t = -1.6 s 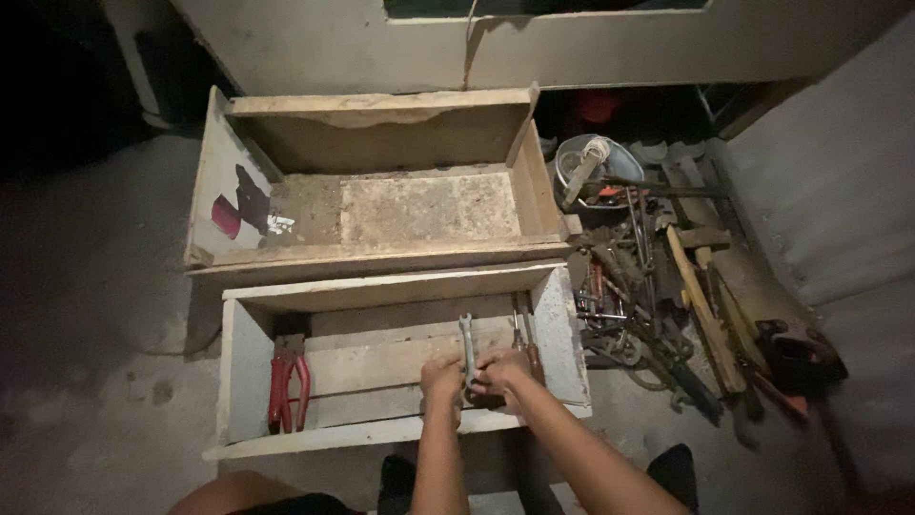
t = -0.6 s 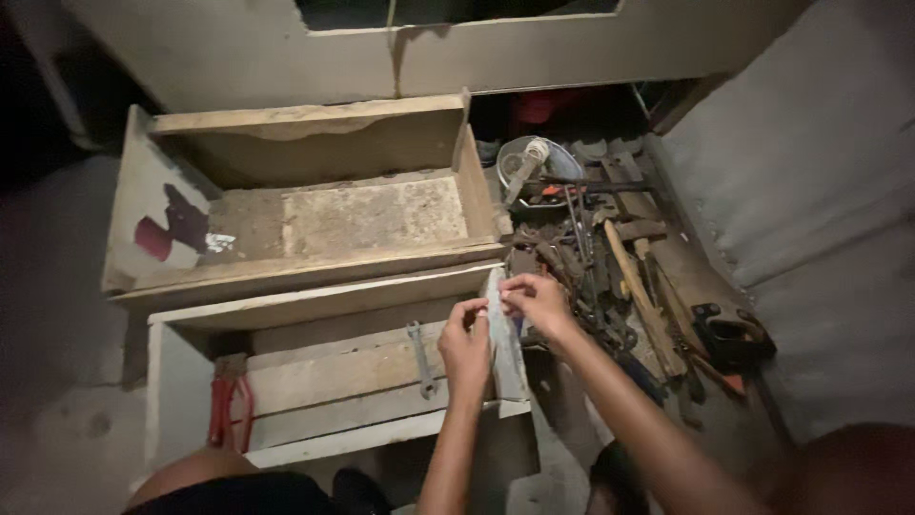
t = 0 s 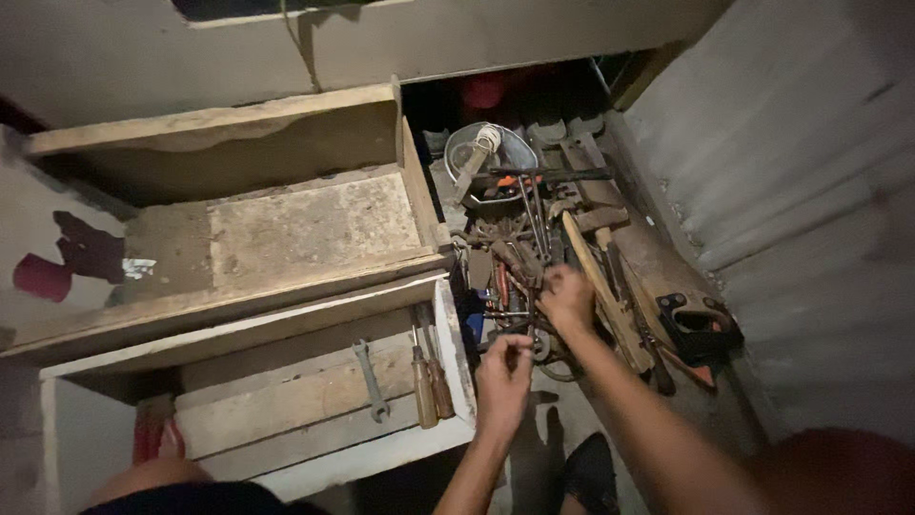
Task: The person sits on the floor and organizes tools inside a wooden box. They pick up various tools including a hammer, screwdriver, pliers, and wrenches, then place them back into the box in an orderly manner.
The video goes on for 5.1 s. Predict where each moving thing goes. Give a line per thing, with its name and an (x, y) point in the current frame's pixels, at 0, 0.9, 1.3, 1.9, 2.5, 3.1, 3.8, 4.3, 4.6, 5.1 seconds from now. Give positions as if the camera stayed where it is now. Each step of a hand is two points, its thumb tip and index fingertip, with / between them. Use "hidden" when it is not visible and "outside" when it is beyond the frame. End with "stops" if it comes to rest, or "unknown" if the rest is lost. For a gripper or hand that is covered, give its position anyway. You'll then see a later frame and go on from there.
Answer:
wooden-handled screwdriver: hidden (509, 302) (510, 300) (528, 298) (478, 337) (407, 369) (413, 383) stops
red-handled pliers: (502, 282) (502, 282) (502, 282) (502, 282) (502, 282) (502, 282) (502, 282) (502, 282) (502, 282) (503, 262)
left hand: (525, 352)/(525, 344) (532, 332)/(529, 323) (517, 325)/(514, 321) (522, 288)/(541, 311) (483, 330)/(479, 296) (413, 375)/(400, 366) (398, 362)/(395, 358) (470, 314)/(463, 307) (521, 332)/(517, 326) (533, 345)/(524, 331)
right hand: (544, 294)/(546, 278) (519, 277)/(516, 266) (515, 286)/(511, 266) (540, 278)/(546, 277) (480, 363)/(474, 345) (469, 380)/(466, 360) (476, 370)/(472, 360) (514, 306)/(512, 304) (521, 279)/(516, 277) (503, 262)/(513, 275)

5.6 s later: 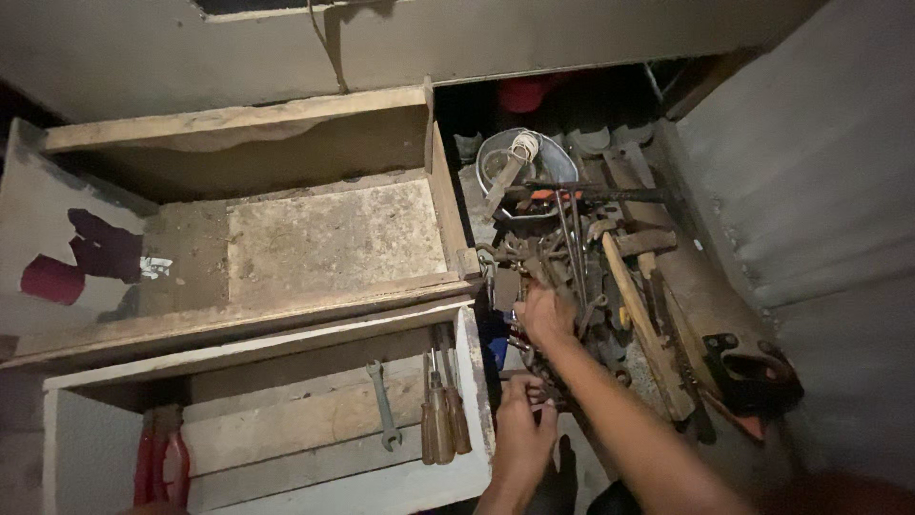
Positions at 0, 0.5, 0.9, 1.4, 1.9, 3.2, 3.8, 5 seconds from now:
red-handled pliers: (528, 296) (539, 297) (543, 324) (555, 336) (574, 308) (161, 465) (170, 445) (182, 448)
left hand: (548, 404)/(539, 387) (548, 401)/(535, 384) (524, 338)/(517, 321) (542, 334)/(555, 343) (541, 320)/(552, 298) (178, 452)/(189, 434) (177, 462)/(163, 430) (265, 383)/(263, 366)
right hand: (518, 306)/(535, 304) (530, 310)/(546, 308) (550, 323)/(553, 329) (584, 343)/(588, 361) (619, 358)/(592, 382) outside (184, 480)/(166, 483) (285, 401)/(279, 386)

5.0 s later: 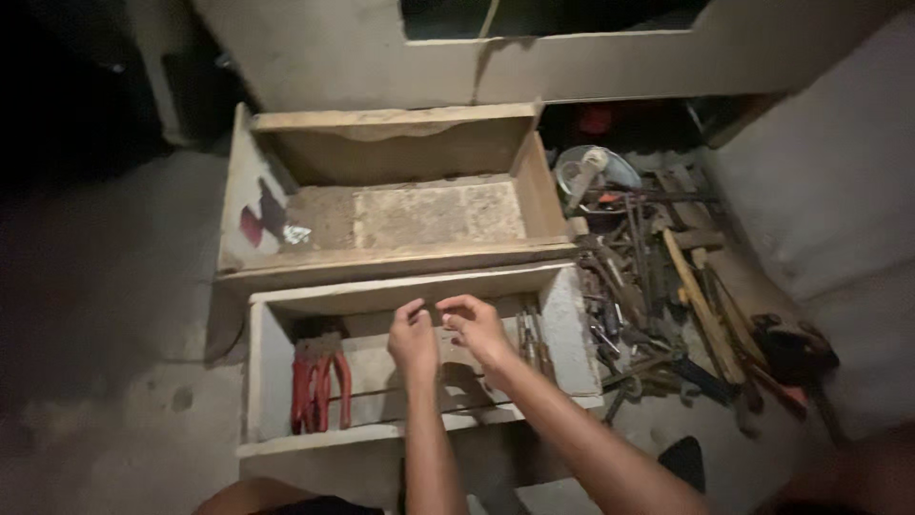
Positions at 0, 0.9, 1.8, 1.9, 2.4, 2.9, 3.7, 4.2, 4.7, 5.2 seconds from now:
long dull ring wrench: hidden hidden hidden hidden (612, 281) (599, 283) (662, 311) (688, 271) (509, 324) (434, 365)
left hand: (421, 310)/(417, 300) (627, 329)/(623, 324) (604, 337)/(605, 340) (605, 337)/(608, 340) (600, 316)/(601, 316) (583, 307)/(572, 305) (659, 325)/(655, 294) (675, 305)/(688, 322) (501, 317)/(517, 344) (443, 386)/(433, 389)
right hand: (445, 319)/(439, 308) (617, 296)/(611, 291) (621, 304)/(615, 310) (629, 315)/(622, 319) (629, 284)/(630, 287) (597, 269)/(598, 261) (679, 301)/(671, 282) (707, 218)/(683, 218) (515, 320)/(508, 333) (431, 361)/(433, 367)

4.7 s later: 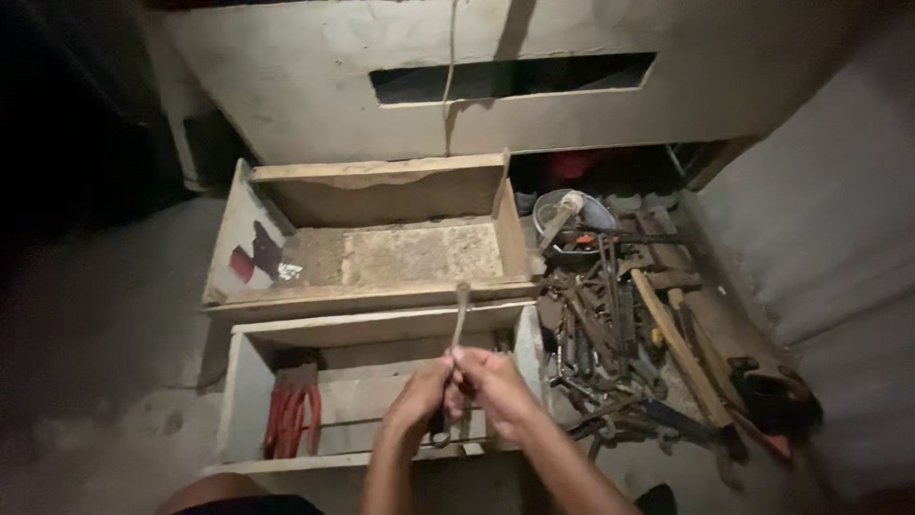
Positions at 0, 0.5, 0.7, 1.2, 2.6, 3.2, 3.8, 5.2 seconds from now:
long dull ring wrench: (453, 360) (397, 399) (377, 413) (346, 401) (345, 387) stops
left hand: (449, 353)/(462, 379) (404, 419)/(396, 422) (358, 411)/(357, 408) (319, 412)/(324, 409) (520, 360)/(521, 353) (595, 386)/(597, 381) (590, 367)/(589, 367) (562, 343)/(560, 344)
right hand: (455, 356)/(449, 369) (393, 395)/(395, 401) (377, 411)/(382, 412) (349, 388)/(359, 395) (557, 345)/(553, 338) (576, 327)/(584, 311) (583, 312)/(591, 309) (572, 303)/(577, 305)

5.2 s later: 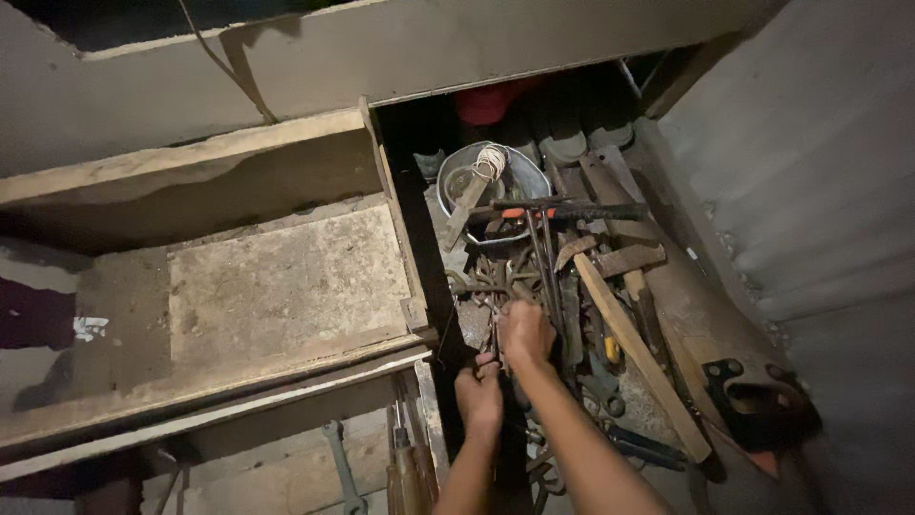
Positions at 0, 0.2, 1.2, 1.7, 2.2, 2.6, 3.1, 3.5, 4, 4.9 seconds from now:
shiny ring wrench: (500, 343) (497, 342) (386, 420) outside outside outside outside stops
left hand: (491, 365)/(490, 363) (497, 359)/(490, 345) (398, 486)/(420, 458) outside outside outside outside/(119, 506) (338, 476)/(341, 455) (502, 422)/(494, 399) (445, 327)/(454, 356)
right hand: (499, 314)/(507, 313) (493, 330)/(499, 324) (393, 364)/(367, 339) outside (187, 495)/(195, 491) (194, 493)/(203, 496) (185, 497)/(189, 480) (372, 396)/(366, 386) (506, 343)/(507, 336) (530, 313)/(525, 306)

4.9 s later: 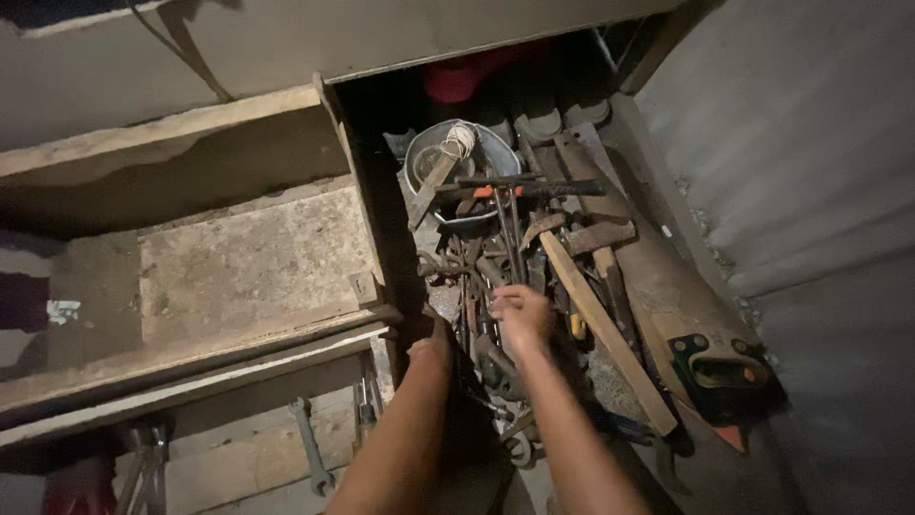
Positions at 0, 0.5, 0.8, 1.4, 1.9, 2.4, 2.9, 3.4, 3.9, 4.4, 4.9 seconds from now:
long dull ring wrench: (131, 484) (131, 484) (131, 484) (131, 484) (131, 484) (177, 499) (158, 508) (156, 502) (145, 508) stops
small shiny ring wrench: (445, 332) (440, 313) (466, 314) (287, 379) (184, 474) (220, 464) (204, 452) (192, 466) stops
left hand: (418, 315)/(430, 344) (448, 298)/(434, 305) (464, 320)/(467, 324) (274, 390)/(305, 398) (102, 451)/(95, 451) (196, 481)/(181, 488) (183, 490)/(178, 499) (180, 465)/(153, 468) (208, 436)/(210, 417) (421, 392)/(424, 378) (465, 355)/(453, 347)
right hand: (500, 301)/(495, 293) (499, 305)/(497, 298) (483, 296)/(471, 301) (258, 393)/(244, 398) (160, 465)/(162, 459) (198, 463)/(204, 456) (184, 461)/(191, 444) (183, 473)/(188, 462) (231, 435)/(233, 426) (477, 326)/(479, 326) (485, 294)/(485, 275)

